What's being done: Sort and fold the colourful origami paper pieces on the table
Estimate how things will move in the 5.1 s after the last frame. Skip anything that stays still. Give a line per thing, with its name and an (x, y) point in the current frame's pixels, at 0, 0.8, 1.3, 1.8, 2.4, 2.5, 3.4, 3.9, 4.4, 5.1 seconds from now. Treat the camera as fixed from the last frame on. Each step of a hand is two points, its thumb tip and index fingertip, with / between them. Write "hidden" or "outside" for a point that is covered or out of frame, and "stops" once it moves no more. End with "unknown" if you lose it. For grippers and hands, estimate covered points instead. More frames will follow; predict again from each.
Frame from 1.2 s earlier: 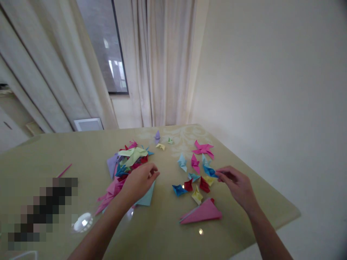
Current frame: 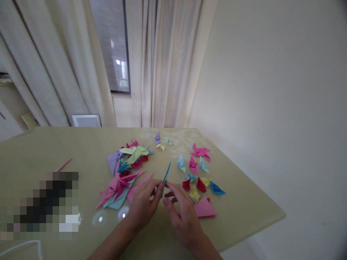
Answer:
light blue paper plane: (166, 176) (189, 193) (194, 211) (192, 209) (208, 202) (208, 202) (208, 202) hidden hidden hidden
pink paper plane: (138, 188) (150, 178) (151, 182) (155, 189) (162, 193) (163, 194) (197, 200) (197, 207) (193, 206) (208, 204)
light blue paper plane: (118, 200) (118, 200) (118, 200) (118, 200) (118, 200) (118, 200) (118, 200) (129, 187) (139, 175) (172, 200)
left hand: (161, 185)/(163, 184) (145, 183)/(148, 177) (145, 187)/(146, 185) (157, 178)/(157, 180) (165, 183)/(166, 183) (165, 186)/(168, 184) (140, 176)/(143, 174) (134, 178)/(132, 177) (144, 171)/(143, 169) (161, 182)/(157, 187)
right hand: (167, 198)/(165, 183) (198, 190)/(192, 192) (205, 207)/(199, 208) (202, 205)/(197, 205) (188, 203)/(183, 198) (178, 203)/(174, 195) (205, 196)/(196, 193) (207, 202)/(201, 201) (200, 202)/(196, 195) (169, 205)/(169, 192)

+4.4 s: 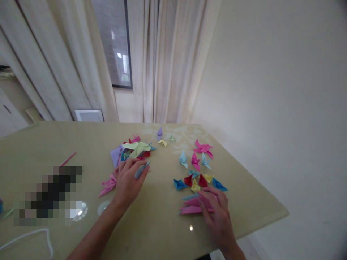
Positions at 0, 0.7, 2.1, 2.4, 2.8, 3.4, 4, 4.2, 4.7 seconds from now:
pink paper plane: (195, 202) (211, 201) hidden hidden hidden hidden hidden hidden hidden
light blue paper plane: (141, 170) (176, 195) (204, 194) stops
pink paper plane: (131, 174) (131, 174) (177, 195) (198, 204) (199, 200) (205, 204) stops
magenta origami crane: hidden (135, 174) (135, 174) (123, 165) (131, 169) (194, 237) (225, 164) (220, 163) (217, 162)
light pink origami crane: (108, 186) (108, 186) (108, 186) (108, 186) (108, 186) (108, 186) (108, 198) (117, 203) outside
left hand: (146, 167)/(145, 164) (163, 178)/(159, 182) (172, 185)/(172, 190) (143, 171)/(142, 164) (131, 168)/(132, 160) (181, 220)/(188, 197) (107, 195)/(105, 188) (120, 196)/(118, 189) (180, 228)/(182, 219)
right hand: (202, 199)/(198, 191) (171, 200)/(171, 188) (180, 205)/(178, 200) (200, 202)/(195, 199) (205, 201)/(202, 194) (187, 217)/(182, 213) (222, 162)/(222, 163) (220, 163)/(220, 163) (196, 219)/(189, 206)

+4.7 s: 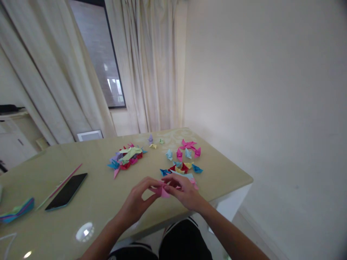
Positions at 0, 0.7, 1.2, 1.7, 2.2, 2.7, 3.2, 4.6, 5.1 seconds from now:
light blue paper plane: (188, 177) (188, 177) (188, 177) (188, 177) (188, 177) (191, 179) (194, 188) (180, 181) (180, 181)
pink paper plane: (192, 184) (192, 184) (192, 184) (192, 184) (192, 184) (190, 187) (194, 198) (177, 191) (177, 191)
light pink origami crane: (163, 190) (211, 151) (211, 149) (210, 151) (206, 154) (205, 155) (208, 154) (211, 149) (208, 153)
red origami boat: hidden hidden (137, 165) (147, 171) (164, 168) (162, 170) stops
pink paper plane: (117, 172) (117, 172) (117, 172) (117, 172) (117, 172) (117, 172) (117, 172) (132, 166) (131, 166)
left hand: (158, 192)/(159, 187) (125, 169)/(120, 167) (134, 167)/(134, 166) (143, 172)/(144, 174) (163, 174)/(168, 170) (187, 198)/(186, 180) (188, 205)/(190, 187) (134, 171)/(131, 175) (127, 171)/(129, 169)
right hand: (167, 184)/(165, 179) (207, 149)/(214, 148) (211, 145)/(213, 149) (210, 150)/(211, 149) (206, 148)/(207, 155) (205, 147)/(207, 156) (207, 149)/(209, 154) (215, 148)/(216, 150) (212, 152)/(214, 154)

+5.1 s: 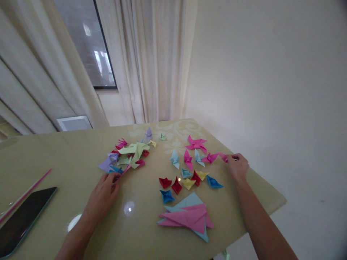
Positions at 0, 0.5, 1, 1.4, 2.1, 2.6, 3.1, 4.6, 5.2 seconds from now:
pink paper plane: (123, 173) (123, 169) (165, 191) (189, 215) (185, 214) stops
light green origami boat: (134, 164) (134, 164) (134, 164) (134, 164) (139, 166) (165, 164) (180, 174) stops
light green paper pinwheel: (134, 150) (134, 150) (134, 150) (134, 150) (134, 150) (134, 150) (134, 150) (160, 128) (190, 131)
left hand: (117, 181)/(120, 177) (126, 176)/(119, 170) (159, 200)/(163, 199) (172, 216)/(179, 206) (140, 169)/(143, 163) (158, 162)/(160, 160) (144, 163)/(146, 164) (151, 145)/(157, 143) (132, 154)/(133, 149)
right hand: (228, 155)/(230, 158) (226, 155)/(227, 158) (226, 154)/(228, 156) (224, 152)/(226, 155) (228, 150)/(228, 156) (229, 151)/(229, 157) (235, 151)/(234, 156) (175, 136)/(172, 136) (192, 126)/(193, 128)

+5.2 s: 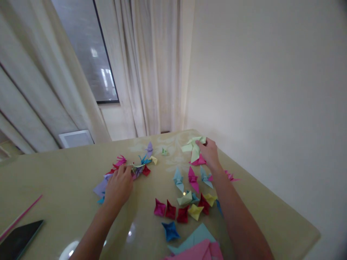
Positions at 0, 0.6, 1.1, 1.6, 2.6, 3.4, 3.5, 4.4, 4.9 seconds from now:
light green paper pinwheel: (194, 147) (196, 160) stops
pink origami boat: (134, 174) (133, 174) (151, 174) (160, 199) (159, 203) stops
light green origami crane: (138, 166) (138, 166) hidden hidden (159, 167) (165, 189) stops
purple origami crane: (139, 171) (139, 171) (139, 171) (139, 171) hidden (147, 165) (148, 166) (155, 164) (154, 166)
left hand: (130, 174)/(132, 168) (127, 175)/(129, 177) (145, 171)/(146, 170) (132, 182)/(137, 177) (145, 177)/(146, 162) (142, 169)/(141, 166) (145, 170)/(144, 165) (153, 170)/(153, 166) (153, 169)/(151, 168)
right hand: (195, 140)/(196, 143) (194, 139)/(198, 133) (154, 174)/(154, 176) (164, 193)/(162, 194) (162, 163)/(161, 164) (163, 171)/(158, 165) (160, 168)/(155, 159) (157, 166)/(151, 161) (156, 166)/(156, 166)

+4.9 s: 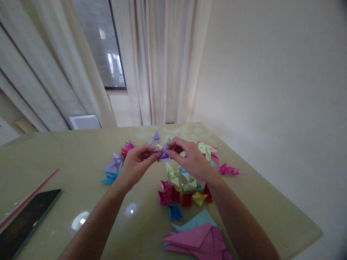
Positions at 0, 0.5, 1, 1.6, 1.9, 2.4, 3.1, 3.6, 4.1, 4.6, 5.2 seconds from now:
purple origami crane: (164, 152) (167, 148) (167, 152) (182, 152) (186, 149) (188, 159) (188, 159) (188, 163) hidden hidden hidden
red origami boat: (158, 156) (158, 156) (158, 156) (158, 156) (158, 156) (158, 156) (158, 156) (159, 156) (175, 151) (176, 177) (176, 194)
lavender origami piece: (118, 159) (118, 159) (118, 159) (118, 159) (118, 159) (118, 159) (118, 159) (118, 159) (118, 159) (121, 160) (128, 156)
left hand: (163, 154)/(160, 153) (157, 147)/(154, 148) (164, 155)/(161, 152) (154, 168)/(159, 159) (155, 168)/(159, 158) (154, 167)/(156, 155) (161, 167)/(161, 156) (157, 164)/(160, 158) (170, 154)/(168, 153) (122, 161)/(122, 158) (123, 158)/(123, 158)
right hand: (166, 152)/(166, 152) (173, 147)/(173, 148) (168, 151)/(169, 151) (184, 149)/(182, 150) (190, 147)/(187, 149) (194, 158)/(191, 157) (189, 160)/(188, 153) (183, 153)/(183, 147) (174, 153)/(171, 150) (177, 172)/(176, 175) (172, 173)/(170, 170)

